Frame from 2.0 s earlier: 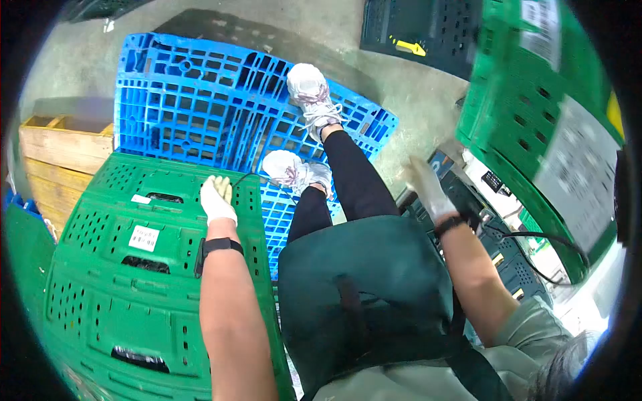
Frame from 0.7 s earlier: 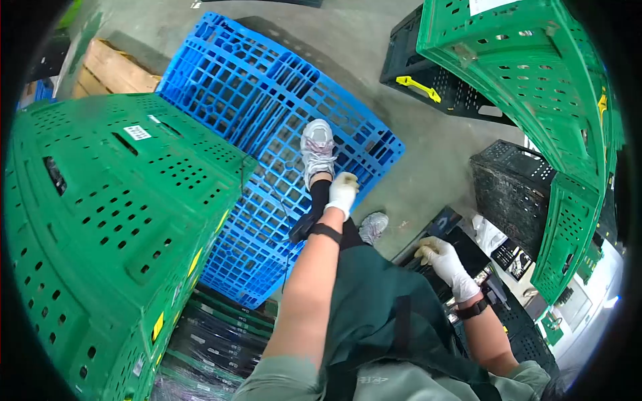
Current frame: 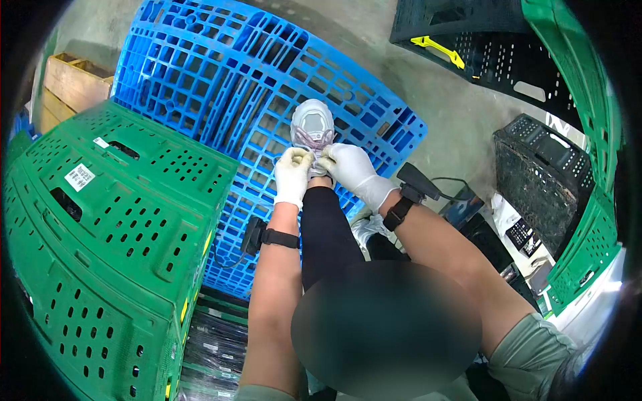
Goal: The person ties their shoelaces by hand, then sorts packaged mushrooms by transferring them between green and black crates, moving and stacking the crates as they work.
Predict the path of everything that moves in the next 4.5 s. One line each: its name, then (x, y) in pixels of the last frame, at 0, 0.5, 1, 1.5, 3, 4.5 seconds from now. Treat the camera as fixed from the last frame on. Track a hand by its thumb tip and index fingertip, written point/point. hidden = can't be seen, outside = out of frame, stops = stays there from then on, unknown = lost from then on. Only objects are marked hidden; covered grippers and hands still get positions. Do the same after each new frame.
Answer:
green crate of labeled mushroom packs: (582, 253) (582, 253) (582, 253) (582, 253) (591, 220) hidden
left hand: (310, 153)/(306, 155) (296, 158)/(292, 161) (294, 158)/(291, 162) (292, 300)/(293, 292) unknown
right hand: (321, 163)/(325, 158) (325, 149)/(329, 156) (333, 144)/(329, 152) (493, 278)/(483, 276) (581, 273)/(580, 269) unknown

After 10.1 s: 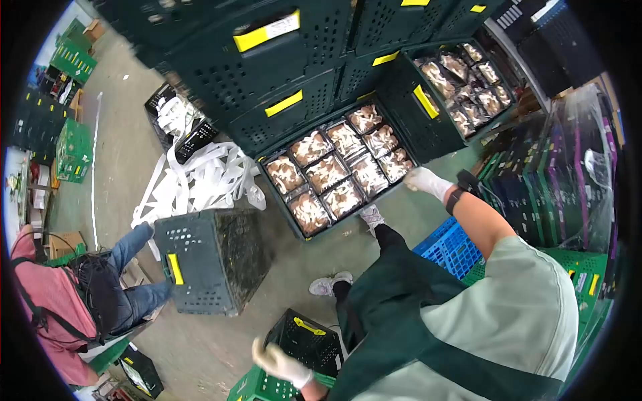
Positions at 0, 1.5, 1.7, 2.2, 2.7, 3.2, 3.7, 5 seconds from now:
black crate of mushroom packs: (453, 92) (464, 79) (464, 77) (436, 98) (341, 156) (335, 158) stops
wrapped mushroom packs: hidden (456, 64) (456, 64) (456, 64) (456, 64) (315, 143) (320, 149) outside
wrapped mushroom packs: hidden (494, 67) (494, 67) (494, 67) (494, 67) (398, 121) (390, 136) outside
left hand: (269, 350)/(259, 344) (428, 143)/(424, 135) (443, 101)/(437, 95) (400, 118)/(400, 119) (269, 190)/(266, 191) (302, 115)/(286, 107) (323, 117)/(315, 122) outside
right hand: (405, 182)/(404, 183) (454, 143)/(460, 141) (456, 143)/(460, 139) (478, 142)/(474, 129) (456, 133)/(451, 139) (421, 92)/(420, 83) (400, 91)/(409, 86) outside

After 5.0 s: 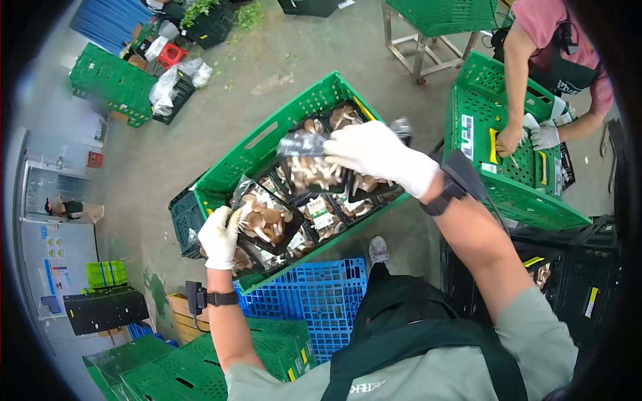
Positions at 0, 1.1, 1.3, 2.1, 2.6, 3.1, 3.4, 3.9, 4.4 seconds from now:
wrapped mushroom packs: (263, 221) hidden hidden hidden hidden hidden hidden (286, 235) (286, 235)
wrapped mushroom packs: (323, 166) hidden hidden hidden hidden hidden hidden (347, 183) hidden
wrapped mushroom tray: hidden (544, 276) (544, 276) (545, 275) (542, 274) (548, 280) (568, 282) (254, 189) (254, 182)
wrapped mushroom tray: hidden (488, 371) (488, 371) (491, 360) (488, 364) (494, 361) (540, 325) (494, 243) (357, 207)
left hand: (239, 212)/(232, 214) (373, 221)/(368, 208) (388, 239)/(382, 226) (539, 275)/(543, 260) (538, 265)/(536, 257) (544, 272)/(542, 270) (553, 276)/(548, 278) (240, 182)/(228, 184) (239, 176)/(229, 167)
right hand: (335, 157)/(333, 151) (513, 338)/(514, 337) (507, 358)/(514, 354) (513, 372)/(512, 371) (511, 376)/(508, 377) (518, 374)/(516, 376) (556, 344)/(553, 340) (523, 246)/(517, 258) (353, 177)/(358, 187)

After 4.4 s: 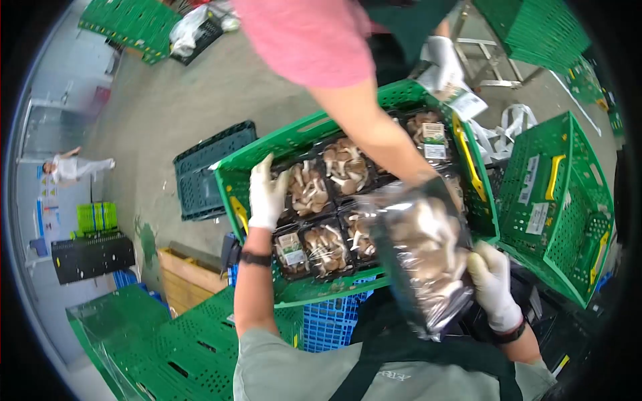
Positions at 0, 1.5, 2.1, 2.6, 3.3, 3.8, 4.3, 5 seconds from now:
wrapped mushroom tray: hidden (511, 354) (507, 340) (494, 340) (533, 386) (425, 332) (335, 302) (363, 247)
wrapped mushroom tray: hidden hidden hidden hidden (526, 371) (391, 382) (313, 365) (309, 342)
wrapped mushroom packs: hidden (529, 359) (525, 349) (526, 343) (541, 390) (559, 332) (409, 225) (410, 238)
left hand: (284, 172)/(272, 157) (494, 350)/(489, 352) (502, 351)/(504, 349) (491, 352)/(498, 345) (532, 381)/(532, 378) (391, 350)/(388, 350) (295, 317)/(292, 322) (270, 301)/(278, 301)
right hand: (467, 256)/(465, 266) (491, 377)/(488, 374) (509, 351)/(514, 344) (512, 352)/(516, 352) unknown

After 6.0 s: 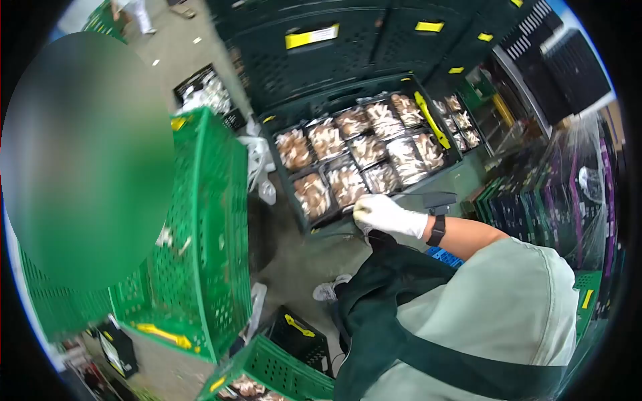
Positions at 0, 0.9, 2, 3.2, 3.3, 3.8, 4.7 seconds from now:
wrapped mushroom packs: (384, 118) (387, 115) (191, 44) hidden hidden hidden (172, 164)
wrapped mushroom packs: (381, 179) (400, 144) (202, 202) hidden hidden hidden (164, 230)
wrapped mushroom tray: (293, 148) (293, 148) (293, 148) (293, 148) (293, 148) (296, 151) (241, 27)
wrapped mushroom tray: (312, 195) (312, 195) (312, 195) (312, 195) (312, 195) (311, 193) (283, 202)
left hand: (292, 389)/(283, 390) (399, 163)/(401, 155) (179, 238)/(177, 238) (204, 199)/(199, 183) (184, 192)/(178, 181) (332, 183)/(329, 176) (225, 203)/(221, 197)
right hand: (366, 200)/(366, 199) (383, 105)/(380, 97) (218, 29)/(217, 24) (373, 124)/(373, 123) (362, 135)/(362, 132) (300, 137)/(300, 128) (276, 6)/outside

